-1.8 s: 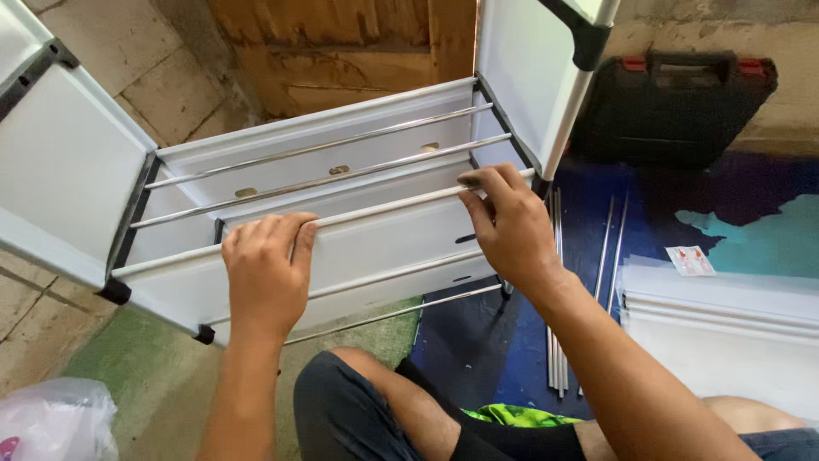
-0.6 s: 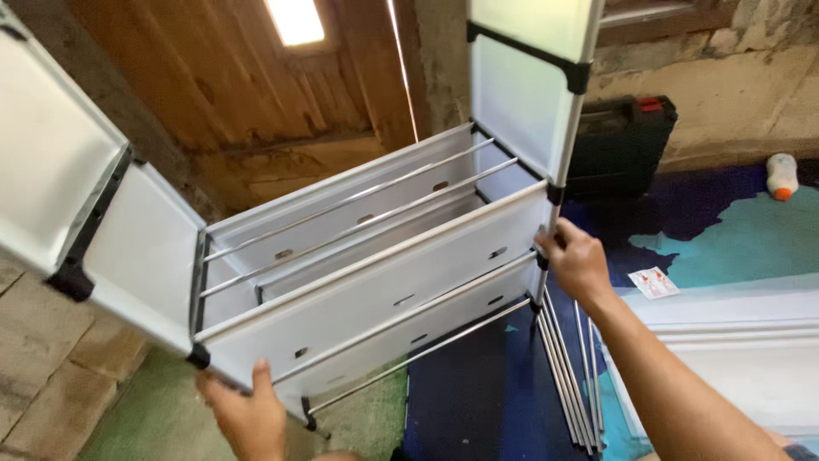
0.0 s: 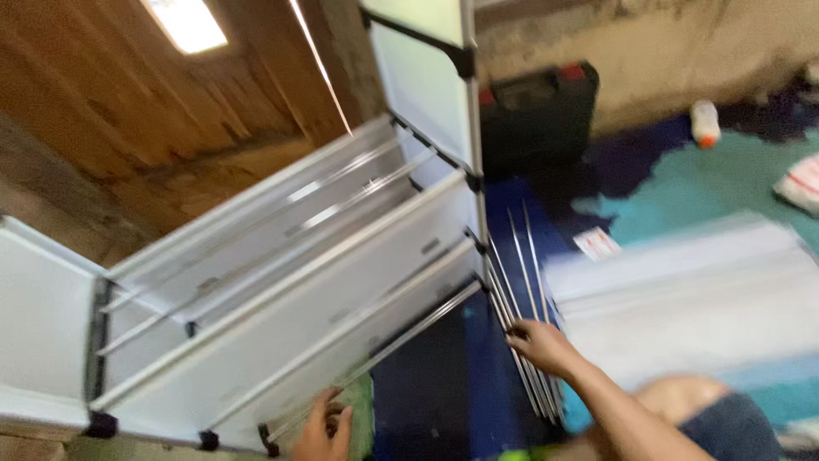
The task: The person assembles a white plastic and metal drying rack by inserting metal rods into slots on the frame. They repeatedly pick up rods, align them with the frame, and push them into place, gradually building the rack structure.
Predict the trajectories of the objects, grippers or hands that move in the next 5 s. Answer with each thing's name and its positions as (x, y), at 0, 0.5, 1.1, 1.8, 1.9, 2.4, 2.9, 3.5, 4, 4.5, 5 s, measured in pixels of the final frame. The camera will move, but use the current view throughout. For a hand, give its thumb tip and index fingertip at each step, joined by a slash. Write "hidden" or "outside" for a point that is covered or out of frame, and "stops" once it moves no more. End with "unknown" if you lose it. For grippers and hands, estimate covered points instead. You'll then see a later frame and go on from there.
white slotted plastic panel with metal rod: (691, 327) (691, 327) (691, 327) (624, 332) (577, 345) (481, 390) (421, 397) (423, 391) (463, 375) (477, 338) (524, 303)
left hand: (343, 410)/(324, 391) (368, 425)/(360, 407) (363, 428)/(357, 413) (401, 412)/(387, 384) (429, 411)/(411, 373) (394, 405)/(396, 397) (250, 445)/(254, 442) (232, 423)/(233, 418) (235, 437)/(232, 432) (176, 431)/(180, 415) (183, 409)/(196, 385)
right hand: (512, 342)/(511, 335) (534, 310)/(535, 306) (579, 298)/(573, 295) (521, 332)/(512, 324) (495, 360)/(485, 351) (477, 372)/(481, 342) (597, 302)/(610, 288) (639, 300)/(638, 286) (658, 282)/(650, 272) (607, 280)/(614, 243) (447, 355)/(439, 319)

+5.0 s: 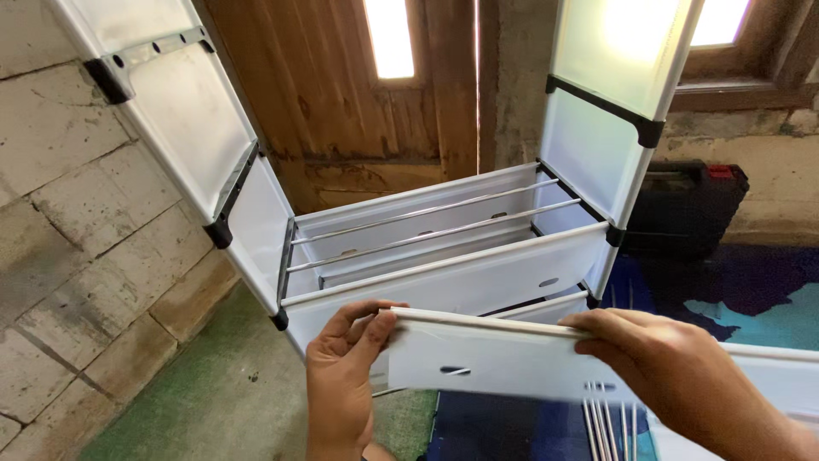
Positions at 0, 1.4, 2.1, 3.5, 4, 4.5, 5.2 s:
white plastic and metal rack: (442, 256) (442, 256) (442, 256) (451, 282) stops
white slotted plastic panel with metal rod: (608, 368) (390, 270) (404, 90) (437, 149) (436, 136) (429, 130) (421, 116)
left hand: (385, 315)/(390, 304) (164, 383)/(165, 382) (299, 231)/(307, 235) (290, 172)/(264, 182) (289, 157)/(254, 160) (284, 156)/(254, 153) (291, 156)/(252, 150)
right hand: (578, 354)/(573, 324) (408, 274)/(417, 275) (348, 188)/(337, 180) (337, 153)/(325, 145) (335, 143)/(322, 137) (331, 141)/(322, 137) (320, 137)/(319, 129)

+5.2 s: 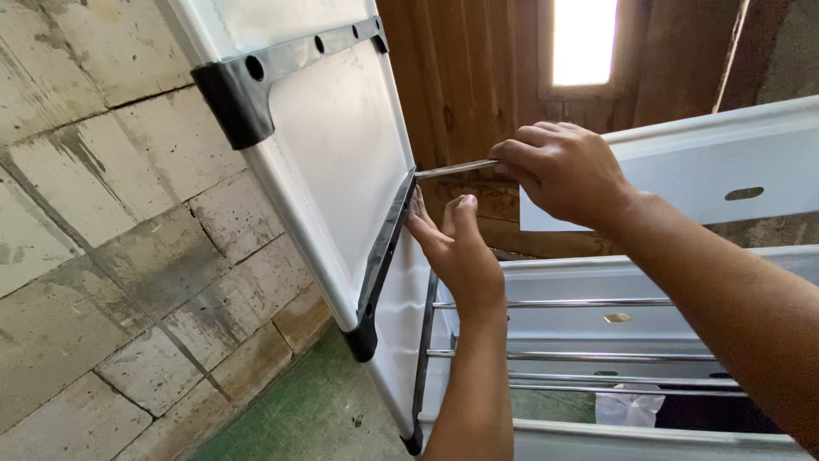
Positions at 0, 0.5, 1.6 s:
white slotted plastic panel with metal rod: (723, 169) (734, 200) (717, 199)
right hand: (495, 166)/(494, 153) (471, 172)/(479, 166) (466, 173)/(474, 162)

